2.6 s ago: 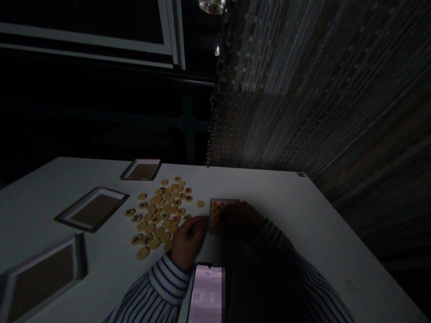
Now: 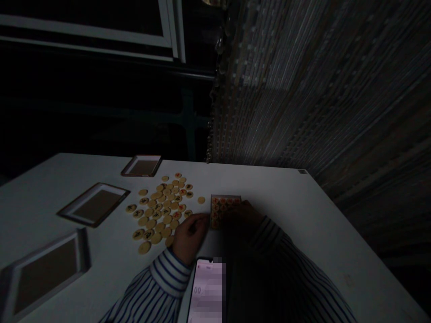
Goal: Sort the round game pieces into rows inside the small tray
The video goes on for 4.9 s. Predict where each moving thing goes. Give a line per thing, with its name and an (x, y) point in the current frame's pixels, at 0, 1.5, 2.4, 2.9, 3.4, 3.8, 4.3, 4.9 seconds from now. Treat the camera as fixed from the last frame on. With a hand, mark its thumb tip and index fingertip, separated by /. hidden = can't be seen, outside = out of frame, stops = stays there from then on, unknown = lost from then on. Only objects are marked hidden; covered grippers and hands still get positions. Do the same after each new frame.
left hand: (206, 221)/(207, 217) (206, 221)/(208, 218) (188, 228)/(191, 219) (133, 231)/(136, 223) (137, 236)/(138, 227) (139, 237)/(141, 228) (136, 236)/(135, 226) (138, 237)/(132, 227)
right hand: (226, 222)/(226, 224) (236, 201)/(233, 198) (224, 212)/(222, 208) (200, 219)/(197, 216) (167, 239)/(167, 238) (169, 237)/(167, 234) (169, 236)/(168, 233) (178, 223)/(175, 222)

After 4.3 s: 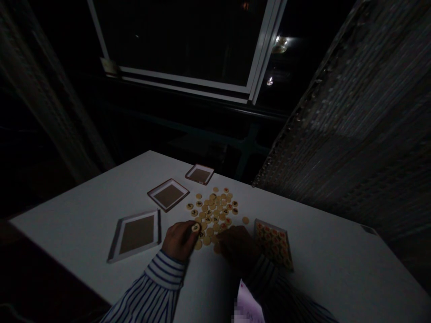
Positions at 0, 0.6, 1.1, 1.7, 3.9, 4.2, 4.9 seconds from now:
round wooden game piece with dark character: (195, 228) (201, 227) (220, 224) (249, 220) (254, 231) stops
left hand: (196, 231)/(195, 223) (202, 233)/(200, 223) (221, 229)/(219, 219) (249, 225)/(246, 215) (255, 235)/(250, 230) stops
right hand: (222, 243)/(218, 240) (233, 235)/(228, 232) (255, 227)/(249, 222) (268, 224)/(263, 220) unknown

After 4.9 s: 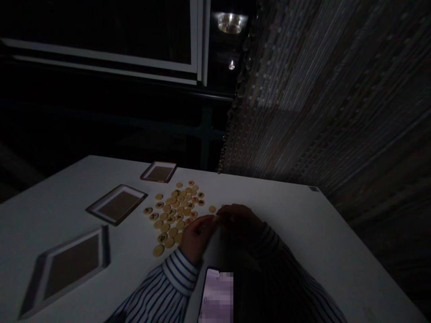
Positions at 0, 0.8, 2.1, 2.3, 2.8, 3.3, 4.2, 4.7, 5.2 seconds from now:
right hand: (222, 220)/(218, 216) (220, 218)/(216, 214) (219, 219)/(218, 218) (217, 222)/(217, 217) (216, 224)/(214, 216) (217, 225)/(216, 220) (227, 229)/(231, 226) (225, 231)/(230, 229) (226, 231)/(231, 231)

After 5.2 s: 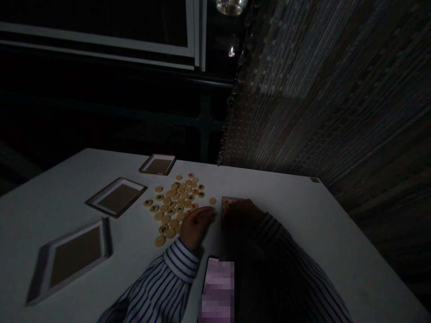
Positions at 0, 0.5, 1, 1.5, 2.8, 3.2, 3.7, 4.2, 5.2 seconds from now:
left hand: (214, 213)/(212, 209) (214, 213)/(212, 209) (214, 213)/(212, 209) (212, 212)/(209, 208) (216, 216)/(214, 213) (216, 215)/(214, 212) (215, 216)/(214, 213) (213, 214)/(212, 211) (183, 207)/(182, 203)
right hand: (227, 222)/(232, 221) (226, 224)/(231, 224) (227, 223)/(233, 221) (239, 209)/(239, 206) (233, 228)/(236, 224) (232, 226)/(236, 224) (235, 223)/(238, 223) (239, 202)/(237, 198) (231, 208)/(232, 207)

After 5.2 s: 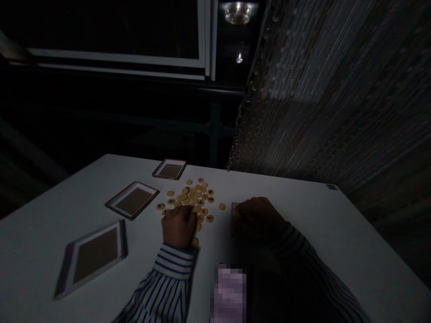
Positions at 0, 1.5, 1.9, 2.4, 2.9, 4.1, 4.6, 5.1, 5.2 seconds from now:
round wooden game piece: hidden (196, 204) (201, 206) (221, 204) (225, 213) (234, 218) hidden hidden hidden
left hand: (194, 212)/(193, 208) (199, 208)/(194, 200) (204, 208)/(198, 201) (223, 207)/(217, 199) (228, 214)/(223, 207) (233, 222)/(231, 213) (233, 221)/(233, 215) (234, 222)/(235, 218) (234, 222)/(235, 218)
right hand: (241, 215)/(242, 214) (238, 217)/(238, 216) (240, 216)/(240, 213) (246, 211)/(242, 207) (254, 203)/(249, 198) unknown

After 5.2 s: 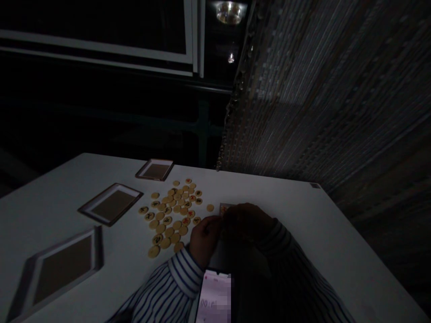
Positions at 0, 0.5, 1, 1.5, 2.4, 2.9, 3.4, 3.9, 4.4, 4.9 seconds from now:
right hand: (229, 222)/(225, 220) (230, 223)/(225, 218) (229, 222)/(224, 217) (228, 221)/(225, 215) (225, 220)/(222, 214) (222, 230)/(224, 222) (222, 229)/(224, 221) (228, 218)/(227, 214) (226, 225)/(228, 218) (223, 226)/(228, 220)

